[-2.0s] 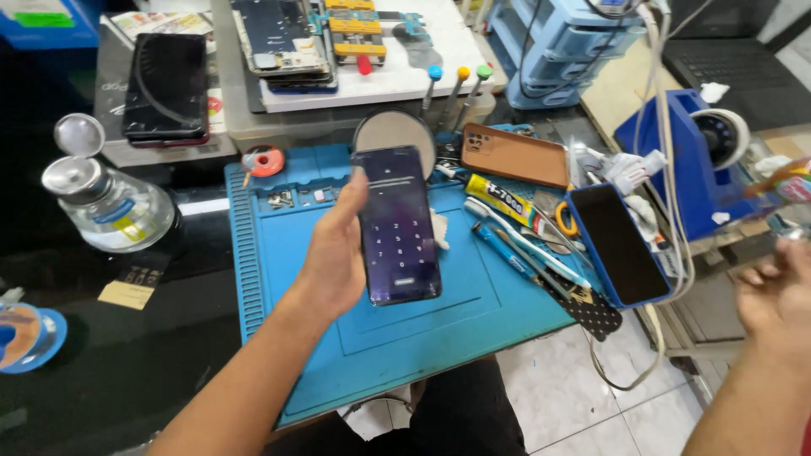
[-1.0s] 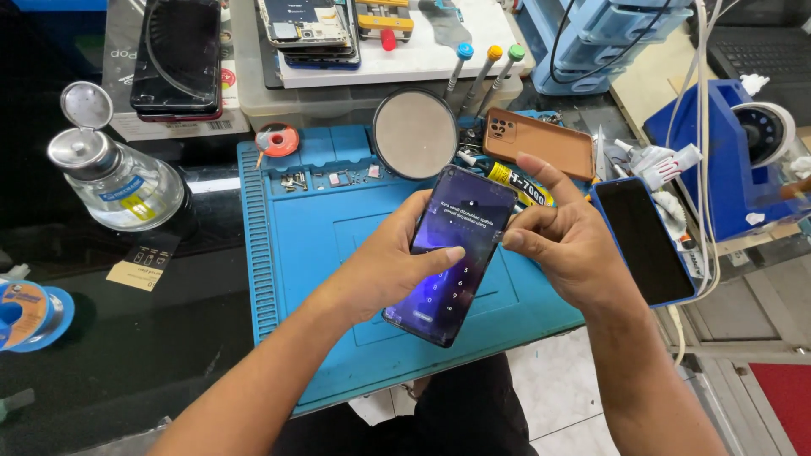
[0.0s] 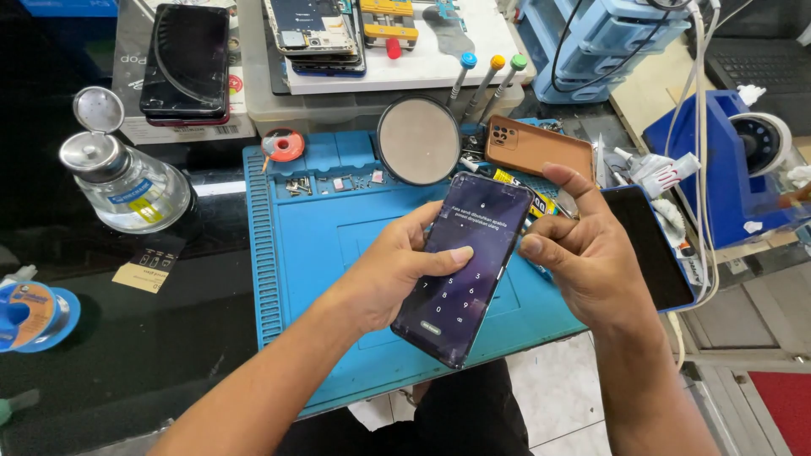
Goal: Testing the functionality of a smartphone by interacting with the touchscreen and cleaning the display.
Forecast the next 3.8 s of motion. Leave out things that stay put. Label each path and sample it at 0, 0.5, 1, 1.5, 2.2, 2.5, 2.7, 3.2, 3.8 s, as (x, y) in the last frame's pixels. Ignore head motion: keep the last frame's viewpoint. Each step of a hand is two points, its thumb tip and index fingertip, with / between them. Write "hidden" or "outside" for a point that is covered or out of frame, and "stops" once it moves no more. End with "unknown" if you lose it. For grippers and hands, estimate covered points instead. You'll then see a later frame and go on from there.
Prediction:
purple OPPO smartphone: (463, 269) (467, 282) (461, 246) (424, 217) (409, 226) (391, 218) (369, 205) (368, 203) (375, 208)
left hand: (472, 253)/(477, 214) (468, 262)/(491, 225) (456, 234)/(456, 181) (335, 156)/(431, 156) (338, 162)/(439, 175) (320, 156)/(424, 171) (292, 149)/(402, 159) (288, 146)/(400, 159) (301, 146)/(406, 158)
right hand: (528, 242)/(545, 171) (524, 235)/(500, 165) (490, 209)/(473, 172) (469, 252)/(459, 212) (439, 271)/(439, 230) (444, 273)/(448, 229) (416, 303)/(419, 255) (441, 289)/(441, 239) (428, 292)/(429, 242)

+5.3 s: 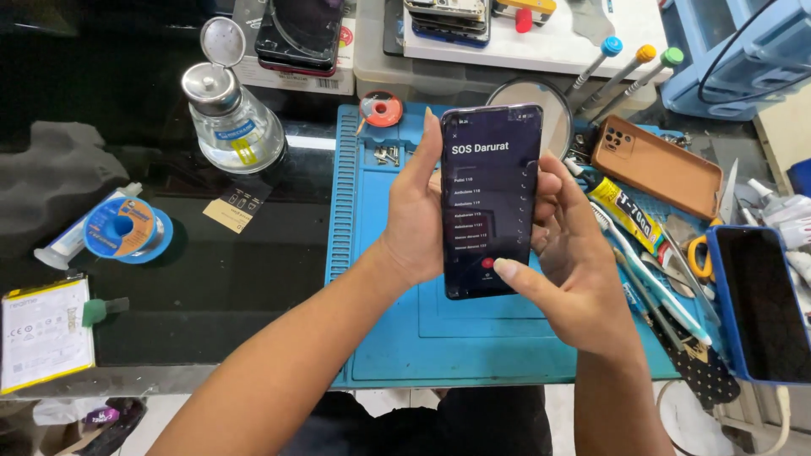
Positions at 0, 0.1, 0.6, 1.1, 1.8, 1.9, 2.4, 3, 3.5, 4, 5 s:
purple OPPO smartphone: (489, 203) (492, 204) (494, 209) (492, 209) (491, 204) (490, 204) (489, 204) (484, 199) (487, 202) (480, 196) (473, 187)
left hand: (434, 117)/(543, 165) (433, 117)/(541, 164) (441, 119)/(546, 173) (438, 119)/(547, 160) (434, 118)/(542, 154) (432, 118)/(542, 152) (431, 118)/(541, 151) (421, 113)/(535, 154) (426, 115)/(539, 154) (415, 112)/(534, 152) (402, 105)/(528, 148)
right hand: (507, 258)/(545, 157) (496, 263)/(542, 157) (526, 255)/(544, 171) (530, 250)/(589, 177) (486, 295)/(494, 229) (498, 291)/(506, 226) (496, 305)/(499, 242) (515, 293)/(509, 237) (482, 304)/(479, 246) (513, 304)/(499, 254) (515, 292)/(500, 259)

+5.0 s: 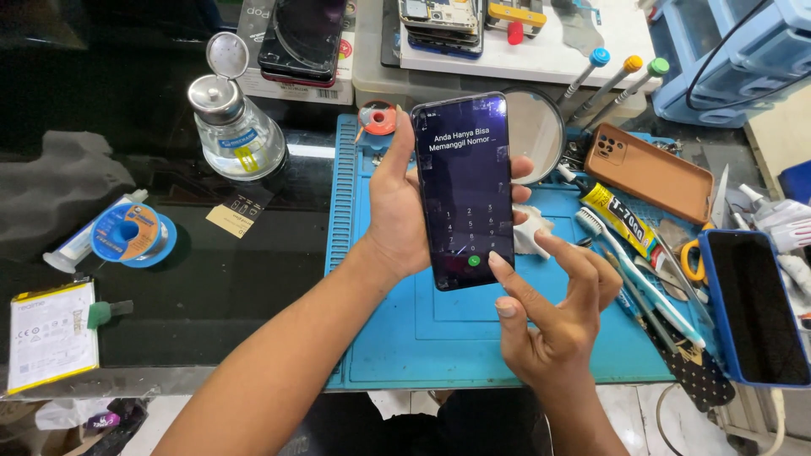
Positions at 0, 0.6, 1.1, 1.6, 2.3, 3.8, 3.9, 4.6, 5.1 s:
purple OPPO smartphone: (466, 191) (463, 188) (464, 191) (498, 223) (501, 230) (485, 209) stops
left hand: (397, 113)/(518, 154) (387, 110)/(508, 143) (397, 113)/(514, 149) (453, 138)/(548, 176) (470, 151)/(546, 196) (427, 125)/(533, 176) (429, 127)/(534, 183) (431, 128)/(534, 181) (433, 126)/(534, 176)
right hand: (507, 292)/(493, 260) (517, 305)/(493, 273) (514, 296)/(520, 251) (492, 284)/(526, 225) (525, 251)/(550, 181) (572, 241)/(579, 189) (573, 242)/(580, 189) (570, 242)/(577, 190) (570, 243)/(574, 192)

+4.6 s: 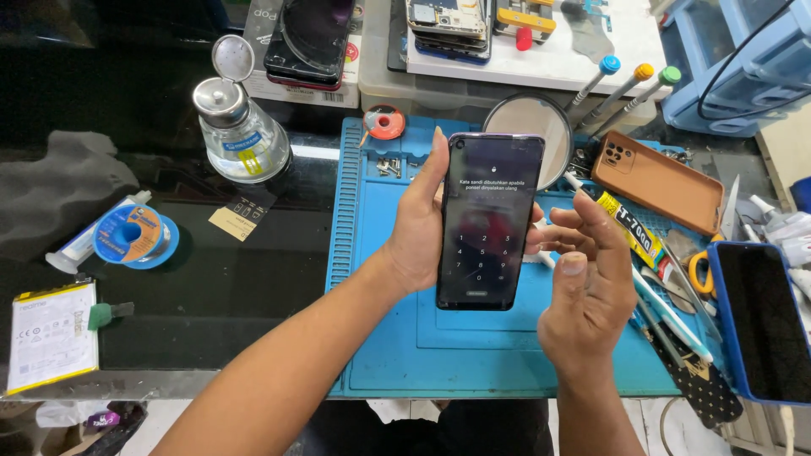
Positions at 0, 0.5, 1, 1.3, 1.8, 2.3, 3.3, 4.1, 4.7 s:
left hand: (435, 134)/(539, 190) (437, 133)/(539, 185) (436, 134)/(539, 186) (436, 134)/(537, 187) (436, 135)/(538, 189) (436, 133)/(539, 192) (429, 129)/(536, 188) (424, 124)/(531, 173) (425, 125)/(532, 176)
right hand: (575, 254)/(583, 200) (574, 255)/(579, 202) (575, 256)/(577, 202) (576, 256)/(577, 202) (574, 255)/(576, 203) (563, 257)/(566, 210) (539, 285)/(490, 234) (606, 283)/(543, 221) (604, 281)/(547, 223)

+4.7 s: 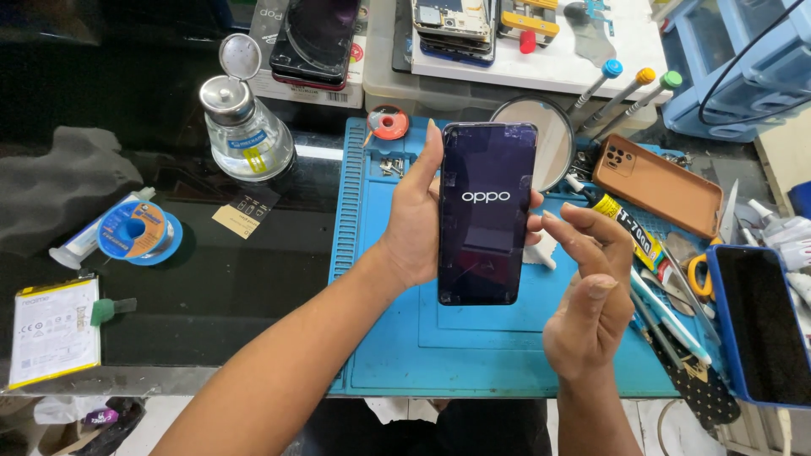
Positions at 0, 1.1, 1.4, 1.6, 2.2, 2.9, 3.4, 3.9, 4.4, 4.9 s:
purple OPPO smartphone: (485, 213) (486, 214) (488, 213) (482, 204) (531, 196) (503, 216) (503, 216) (505, 215) (471, 205) (488, 215)
left hand: (431, 125)/(536, 177) (440, 127)/(536, 177) (447, 132)/(539, 170) (442, 132)/(519, 153) (514, 183)/(514, 137) (515, 181)/(480, 138) (499, 174)/(483, 135) (476, 144)/(471, 115) (412, 130)/(514, 170) (434, 128)/(539, 173)
right hand: (607, 281)/(551, 223) (588, 274)/(547, 223) (563, 261)/(554, 214) (492, 285)/(536, 198) (574, 257)/(530, 217) (510, 258)/(502, 232) (510, 261)/(505, 229) (507, 262)/(513, 224) (461, 308)/(485, 223) (600, 119)/(595, 85)

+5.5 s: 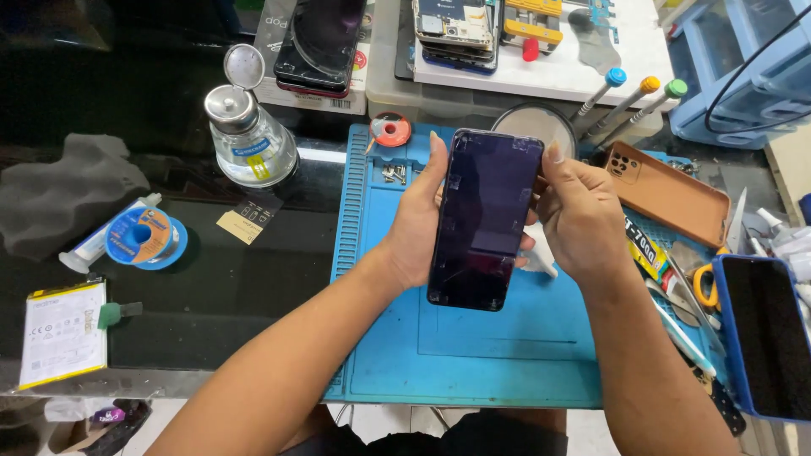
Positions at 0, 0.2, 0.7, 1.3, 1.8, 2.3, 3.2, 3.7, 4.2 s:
left hand: (432, 135)/(535, 182) (434, 138)/(534, 185) (438, 140)/(536, 192) (437, 141)/(537, 186) (440, 143)/(538, 195) (439, 143)/(535, 194) (441, 144)/(537, 201) (436, 144)/(535, 200) (434, 145)/(536, 194)

